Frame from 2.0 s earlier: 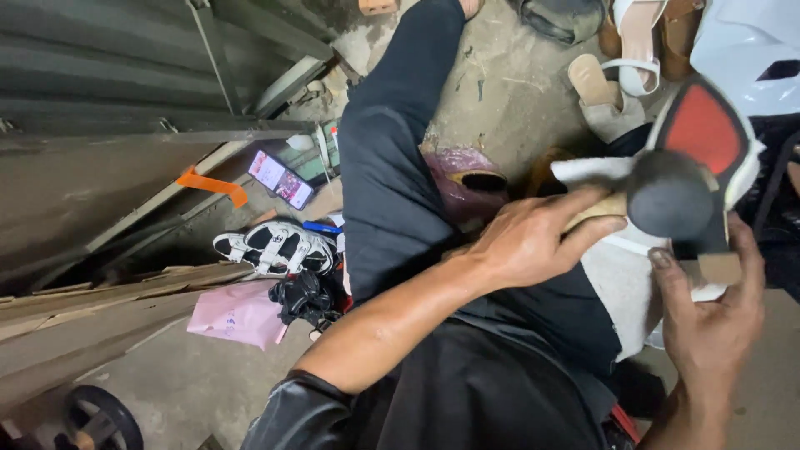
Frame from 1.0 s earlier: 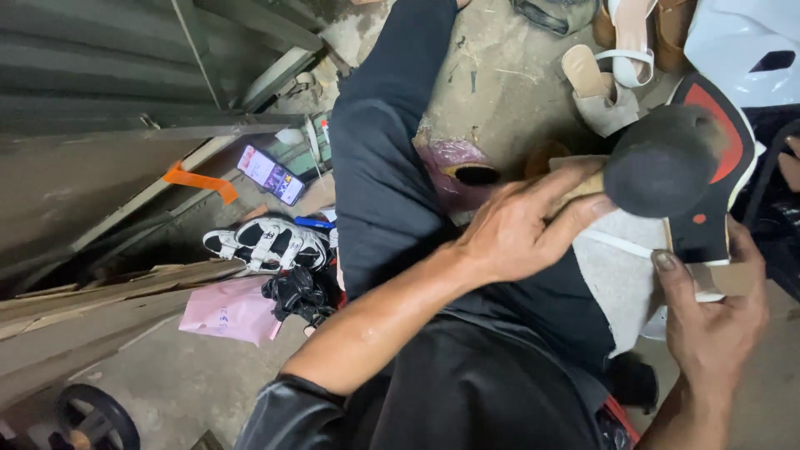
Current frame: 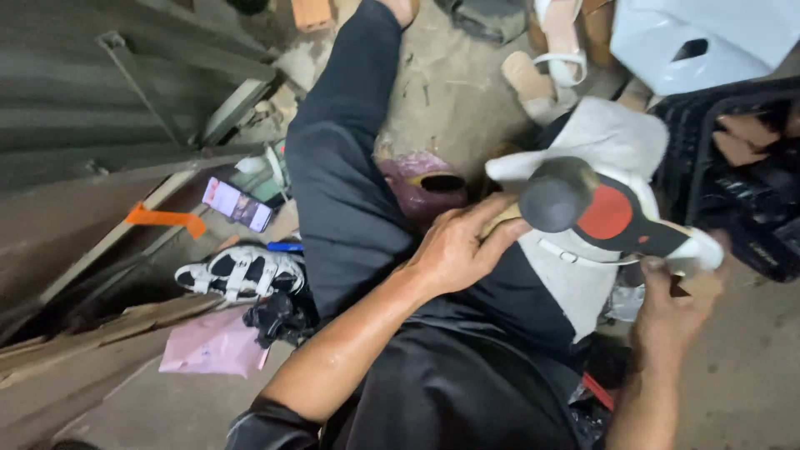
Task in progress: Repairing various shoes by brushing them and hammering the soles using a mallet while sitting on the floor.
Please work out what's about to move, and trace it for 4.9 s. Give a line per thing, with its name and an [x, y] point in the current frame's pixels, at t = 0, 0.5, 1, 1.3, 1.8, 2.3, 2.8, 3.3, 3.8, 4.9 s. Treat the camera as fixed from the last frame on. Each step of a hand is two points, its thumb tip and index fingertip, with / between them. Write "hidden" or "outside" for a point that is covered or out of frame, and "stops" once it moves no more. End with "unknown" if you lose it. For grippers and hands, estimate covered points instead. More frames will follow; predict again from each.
black rubber mallet with wooden handle: [542, 200] [574, 207] [575, 224] [552, 225] [536, 216] [556, 218] [546, 160] [567, 174] [578, 191] [572, 177]
white heeled shoe with red and black sole: [631, 225] [681, 211] [680, 199] [669, 201] [632, 180] [629, 178] [623, 187] [630, 194] [624, 194] [625, 169]
left hand: [522, 223]/[528, 195] [539, 237]/[540, 196] [537, 250]/[539, 209] [519, 255]/[519, 213] [513, 246]/[517, 214] [522, 241]/[534, 214] [534, 196]/[544, 173] [541, 209]/[551, 177] [549, 220]/[562, 192] [552, 219]/[554, 197]
right hand: [651, 254]/[707, 241] [732, 225]/[744, 195] [715, 163]/[715, 136] [684, 162]/[697, 132] [651, 166]/[657, 129] [635, 169]/[666, 133] [635, 175]/[654, 155] [644, 173]/[683, 120] [637, 178]/[661, 127] [655, 140]/[668, 110]

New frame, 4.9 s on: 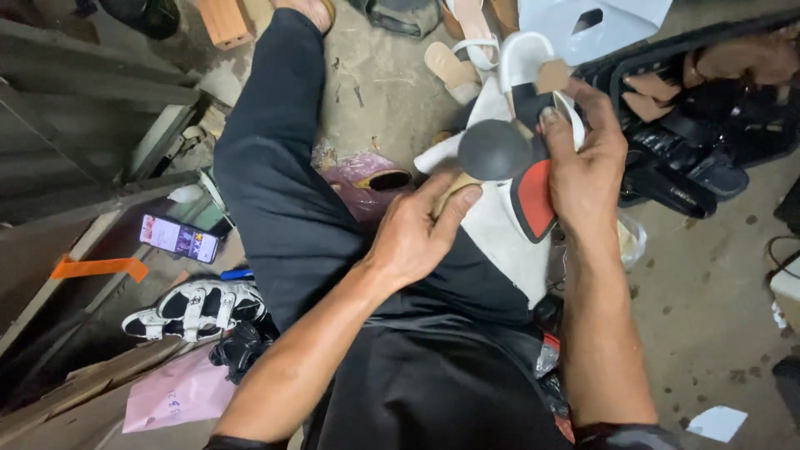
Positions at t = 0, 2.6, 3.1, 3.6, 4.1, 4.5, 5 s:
black rubber mallet with wooden handle: [486, 159] [494, 194] [512, 177] [473, 121] [470, 109] [454, 87] [515, 94]
white heeled shoe with red and black sole: [535, 144] hidden [580, 191] [546, 148] [553, 195] [543, 186] [533, 170]
left hand: [474, 201]/[476, 181] [470, 224]/[467, 187] [479, 212]/[494, 189] [460, 158]/[456, 128] [459, 138]/[466, 125] [444, 131]/[454, 145] [486, 137]/[484, 125]

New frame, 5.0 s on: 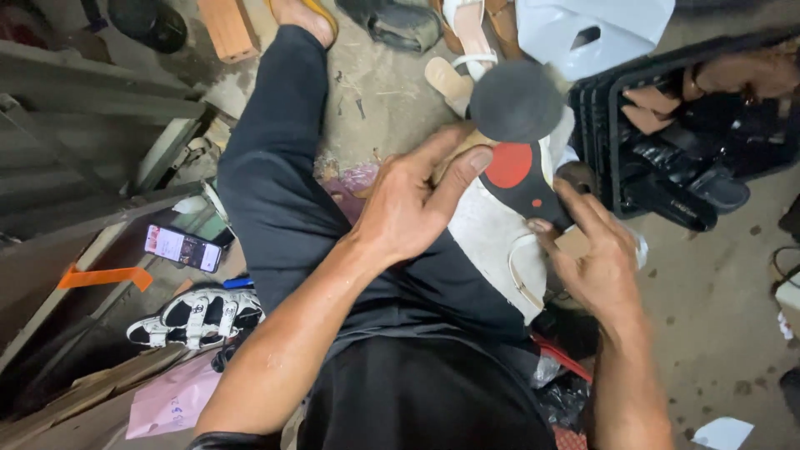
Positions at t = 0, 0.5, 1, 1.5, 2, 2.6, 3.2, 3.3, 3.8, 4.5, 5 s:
black rubber mallet with wooden handle: [505, 112] [518, 173] [479, 105] [477, 150] [479, 175] [499, 193] [495, 183] [488, 169] [490, 179] [491, 202] [489, 207]
white heeled shoe with red and black sole: [525, 185] [534, 184] [543, 184] [538, 165] [535, 161] [530, 152] [526, 130] [524, 127] [520, 137] stops
left hand: [476, 154]/[475, 142] [489, 200]/[479, 184] [458, 153]/[470, 128] [456, 194]/[457, 174] [458, 212]/[457, 194] [472, 228]/[465, 190] [467, 218]/[460, 180] [463, 205]/[456, 169] [470, 211]/[466, 185] [470, 226]/[464, 216] [473, 230]/[466, 208]
right hand: [534, 223]/[554, 179] [541, 227]/[565, 188] [547, 228]/[582, 178] [537, 209]/[570, 162] [536, 206]/[561, 162] [528, 215]/[562, 160] [532, 198]/[558, 159] [530, 184]/[548, 145] [506, 220]/[557, 153] [502, 219]/[553, 158] [500, 227]/[557, 162]

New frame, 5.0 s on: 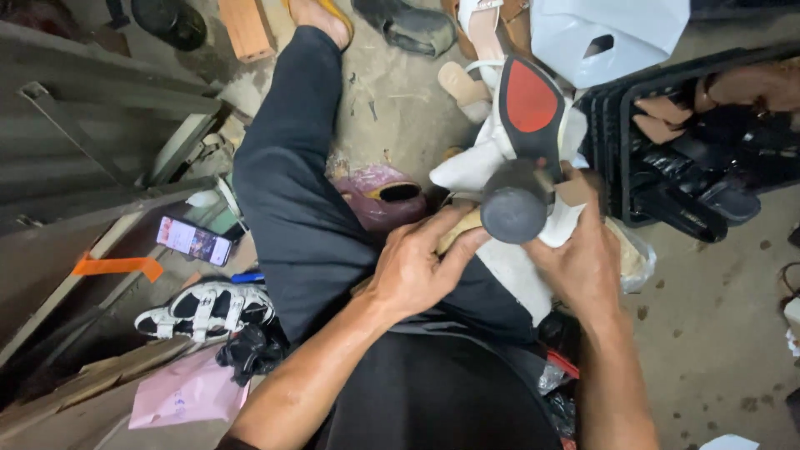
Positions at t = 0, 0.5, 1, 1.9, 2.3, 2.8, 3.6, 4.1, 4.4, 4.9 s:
black rubber mallet with wooden handle: [504, 207] [518, 167] [536, 182] [541, 172] [589, 160] [543, 173] [473, 112] [480, 165] [287, 209] [482, 217]
white heeled shoe with red and black sole: [535, 140] [533, 135] [529, 143] [498, 163] [495, 164] [490, 164] [472, 120] [516, 152] [533, 166] [544, 174]
left hand: [487, 229]/[481, 207] [489, 200]/[483, 180] [494, 221]/[501, 172] [507, 201]/[472, 188] [540, 198]/[522, 179] [502, 203]/[477, 186] [440, 142]/[445, 159] [449, 201]/[462, 179] [315, 246]/[321, 292] [466, 255]/[461, 213]
right hand: [513, 229]/[572, 164] [514, 234]/[565, 180] [533, 241]/[580, 207] [551, 240]/[572, 185] [542, 237]/[576, 189] [541, 239]/[578, 231] [495, 161]/[524, 104] [532, 214]/[589, 167] [543, 214]/[595, 182] [553, 224]/[600, 169]

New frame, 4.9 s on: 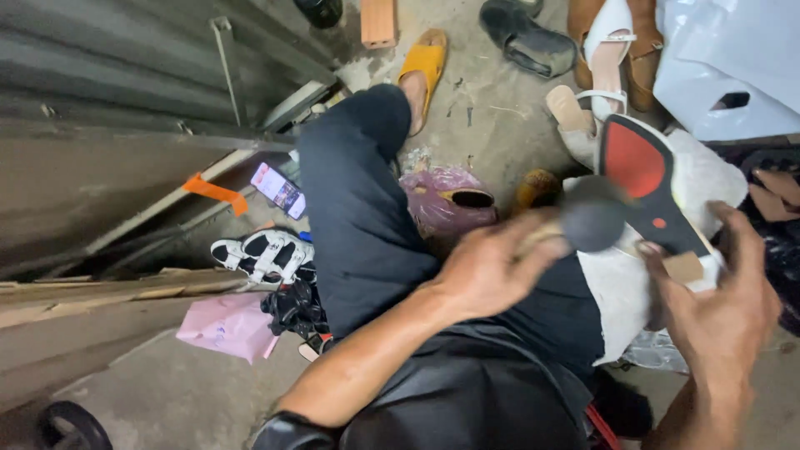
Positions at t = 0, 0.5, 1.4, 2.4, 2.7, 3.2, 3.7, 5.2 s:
black rubber mallet with wooden handle: [582, 219] [655, 234] [632, 187] [623, 138] [653, 168] [665, 196] [643, 213] [631, 172]
white heeled shoe with red and black sole: [651, 200] [707, 214] [680, 243] [646, 230] [641, 235] [644, 216] [651, 220] [670, 249]
left hand: [558, 249]/[559, 213] [622, 249]/[633, 231] [617, 200]/[611, 210] [605, 161]/[606, 150] [628, 187]/[610, 175] [633, 214]/[622, 197] [612, 230]/[602, 217] [601, 191]/[607, 179]
right hand: [647, 251]/[716, 207] [680, 282]/[721, 252] [659, 288]/[719, 247] [651, 279]/[688, 226] [643, 286]/[680, 230] [634, 271]/[665, 253] [638, 278]/[670, 279] [649, 290]/[704, 253]

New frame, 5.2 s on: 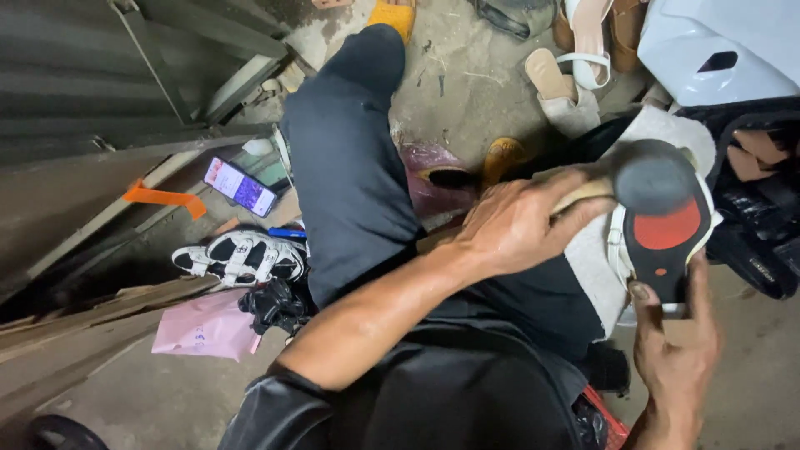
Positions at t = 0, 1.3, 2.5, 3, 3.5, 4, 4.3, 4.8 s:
black rubber mallet with wooden handle: [635, 181] [602, 221] [643, 240] [631, 212] [606, 216] [614, 232] [618, 239] [598, 236]
white heeled shoe with red and black sole: [664, 244] [670, 203] [678, 178] [676, 175] [659, 159] [668, 161] stops
left hand: [603, 207]/[606, 185] [567, 249]/[566, 229] [601, 261]/[602, 238] [598, 237]/[579, 222] [575, 242]/[569, 218] [585, 257]/[577, 233] [585, 265]/[573, 231] [560, 258]/[552, 247]
right hand: [642, 288]/[698, 247] [643, 258]/[700, 213] [633, 255]/[705, 204] [627, 257]/[706, 213] [607, 255]/[682, 192] [599, 251]/[678, 192] [603, 249]/[682, 191] [610, 247]/[707, 198]

